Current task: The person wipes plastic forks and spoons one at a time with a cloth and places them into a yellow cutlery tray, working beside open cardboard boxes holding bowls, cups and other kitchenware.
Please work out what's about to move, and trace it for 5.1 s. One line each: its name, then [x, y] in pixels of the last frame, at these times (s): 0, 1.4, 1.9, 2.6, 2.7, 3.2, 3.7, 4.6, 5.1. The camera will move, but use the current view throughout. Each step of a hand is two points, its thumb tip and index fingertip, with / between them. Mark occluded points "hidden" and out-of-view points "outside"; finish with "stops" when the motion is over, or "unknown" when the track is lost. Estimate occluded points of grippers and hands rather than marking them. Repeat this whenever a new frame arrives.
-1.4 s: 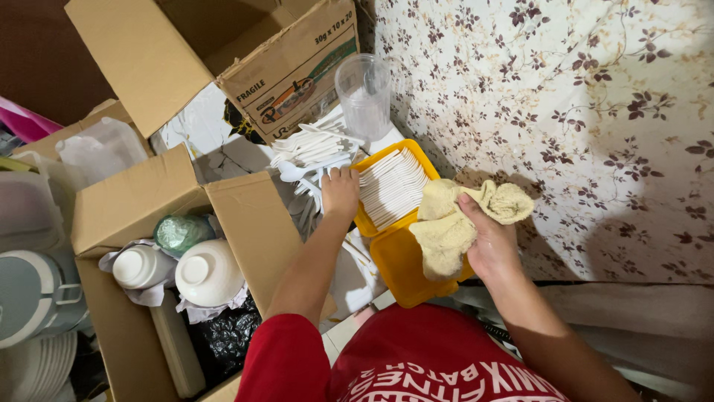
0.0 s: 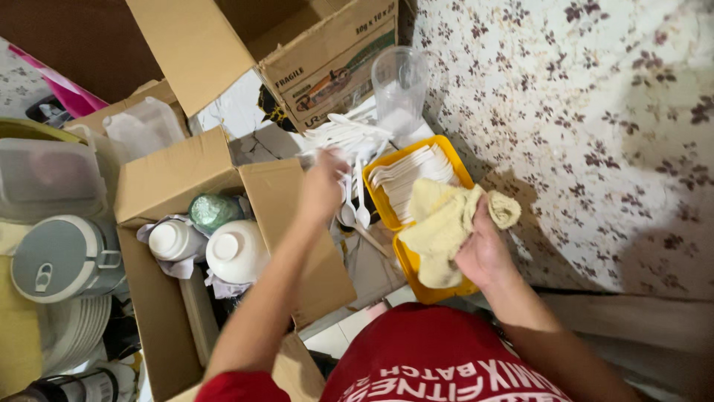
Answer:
pale yellow cloth: [448, 226] [476, 226] [457, 241] [488, 213] [489, 218] [494, 225] [495, 223] [478, 223] [468, 226]
white plastic fork: hidden [443, 239] [467, 209] [414, 214] [400, 187] [402, 165] hidden hidden hidden
left hand: [335, 179]/[342, 159] [415, 258]/[410, 266] [426, 249]/[423, 257] [389, 226]/[383, 225] [375, 206]/[371, 203] [383, 185]/[381, 182] [378, 185]/[376, 173] [345, 177]/[338, 171] [329, 210]/[328, 212]
right hand: [480, 201]/[447, 192] [491, 206]/[497, 198] [440, 223]/[445, 219] [505, 183]/[508, 177] [504, 188]/[508, 181] [505, 200]/[507, 189] [504, 198]/[507, 185] [484, 200]/[484, 192] [469, 201]/[470, 192]

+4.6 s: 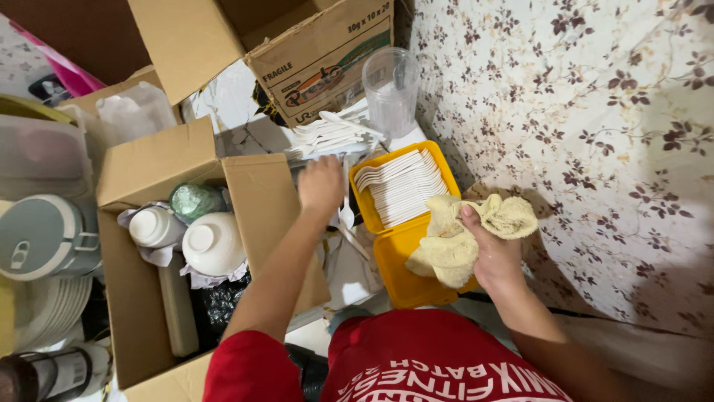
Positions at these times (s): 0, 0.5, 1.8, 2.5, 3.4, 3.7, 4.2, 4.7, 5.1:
pale yellow cloth: [460, 233] [448, 236] [445, 245] [440, 263] [458, 251] [455, 254] [458, 248] [445, 246] [436, 245]
white plastic fork: hidden hidden [444, 226] [409, 207] [398, 164] [401, 174] hidden hidden hidden
left hand: [337, 175]/[331, 168] [320, 206]/[319, 208] [419, 185]/[427, 185] [388, 175]/[392, 174] [364, 173]/[364, 166] [380, 189]/[375, 183] [371, 185]/[372, 177] [371, 189]/[372, 169] [305, 150]/[309, 133]
right hand: [467, 211]/[470, 202] [451, 210]/[454, 201] [436, 216]/[435, 207] [426, 239]/[427, 232] [457, 210]/[452, 208] [446, 224]/[439, 220] [444, 219]/[437, 216] [436, 214]/[432, 211] [430, 212]/[425, 208]

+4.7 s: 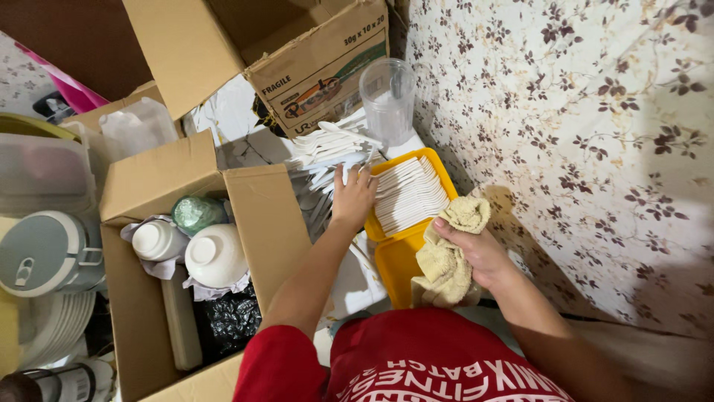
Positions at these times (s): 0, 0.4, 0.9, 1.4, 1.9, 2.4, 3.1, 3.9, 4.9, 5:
pale yellow cloth: [448, 254] [439, 254] [436, 253] [448, 263] [423, 240] [460, 222] [468, 233] [465, 244] [465, 237] [462, 236]
white plastic fork: hidden hidden hidden hidden [394, 221] [432, 255] [443, 230] [399, 191] hidden hidden
left hand: [372, 199]/[372, 179] [304, 162]/[308, 146] [294, 161]/[293, 153] [285, 158]/[286, 161] [385, 213]/[390, 200] [423, 267]/[417, 260] [425, 259]/[416, 242] [375, 206]/[377, 199] [370, 196]/[373, 185] [371, 198]/[374, 186]
right hand: [439, 222]/[434, 219] [432, 220]/[427, 217] [432, 225]/[426, 222] [445, 234]/[440, 228] [434, 218]/[421, 205] [476, 191]/[475, 180] [479, 198]/[478, 193] [480, 207]/[476, 203] [476, 203]/[473, 200] [474, 202]/[471, 200]

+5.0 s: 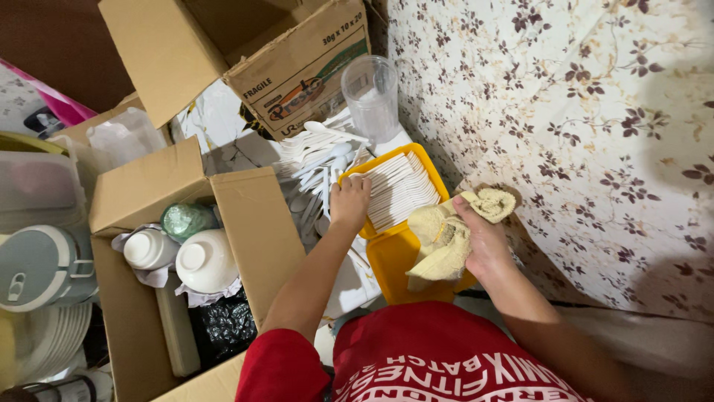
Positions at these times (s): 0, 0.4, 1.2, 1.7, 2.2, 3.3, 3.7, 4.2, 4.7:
pale yellow cloth: [450, 232] [440, 231] [435, 229] [432, 218] [442, 250] [422, 250] [428, 239] [421, 247] [426, 244]
bunch of white plastic forks: hidden hidden [314, 148] [387, 221] [413, 203] [397, 224] [369, 224] [393, 235] [392, 225]
left hand: [361, 198]/[364, 186] [315, 153]/[315, 139] [294, 161]/[297, 146] [361, 224]/[375, 211] [411, 214]/[406, 207] [399, 253]/[403, 244] [369, 241]/[366, 241] [388, 260]/[386, 250] [396, 251]/[379, 239]
right hand: [459, 199]/[458, 196] [448, 200]/[447, 197] [442, 202]/[438, 199] [423, 239]/[421, 185] [431, 225]/[428, 221] [409, 221]/[414, 216] [417, 223]/[422, 194] [406, 231]/[402, 210] [402, 228]/[409, 208]

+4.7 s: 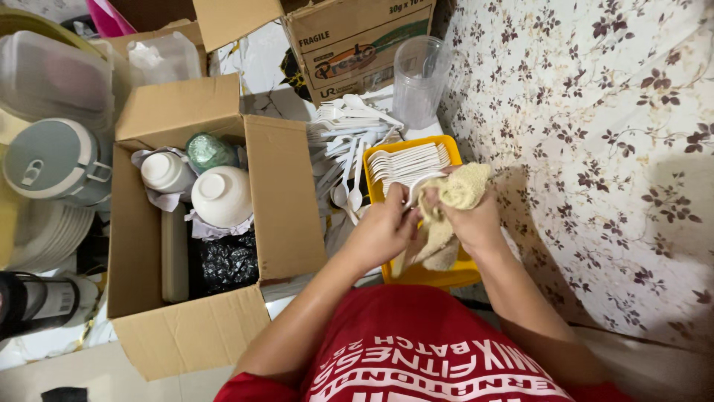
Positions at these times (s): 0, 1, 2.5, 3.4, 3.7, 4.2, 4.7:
pale yellow cloth: [446, 214] [488, 186] [434, 224] [438, 225] [454, 222] [471, 225] [463, 234]
bunch of white plastic forks: [419, 188] [408, 173] [399, 166] [414, 215] [418, 218] [411, 194] [440, 220]
left hand: [419, 210]/[405, 196] [408, 197]/[396, 200] [387, 137]/[401, 137] [405, 223]/[424, 192] [399, 226]/[404, 219] [420, 202]/[416, 195] [432, 240]/[433, 225]
right hand: [427, 194]/[438, 177] [473, 178]/[466, 160] [417, 211]/[415, 204] [447, 236]/[443, 223] [456, 226]/[452, 213] [457, 204]/[461, 187] [451, 205]/[453, 200]

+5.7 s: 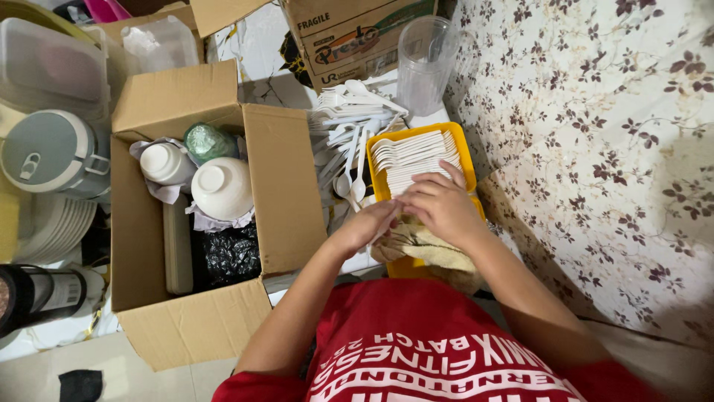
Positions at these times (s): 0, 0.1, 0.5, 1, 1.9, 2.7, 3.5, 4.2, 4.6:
bunch of white plastic forks: [389, 220] [385, 222] [362, 161] [352, 160] [379, 166] [364, 169] [411, 164] [421, 171] hidden
left hand: [393, 203]/[405, 212] [390, 199]/[403, 211] [355, 176]/[361, 177] [348, 181]/[349, 178] [380, 193]/[375, 188] [349, 194]/[349, 187] [385, 181]/[397, 168] [393, 186]/[390, 161] [385, 166]/[384, 146]
right hand: [406, 212]/[400, 199] [412, 210]/[409, 201] [428, 176]/[429, 174] [412, 168]/[413, 165] [389, 191]/[387, 180] [412, 171]/[413, 169] [430, 168]/[431, 157] [448, 175]/[444, 171] [428, 174]/[428, 172]

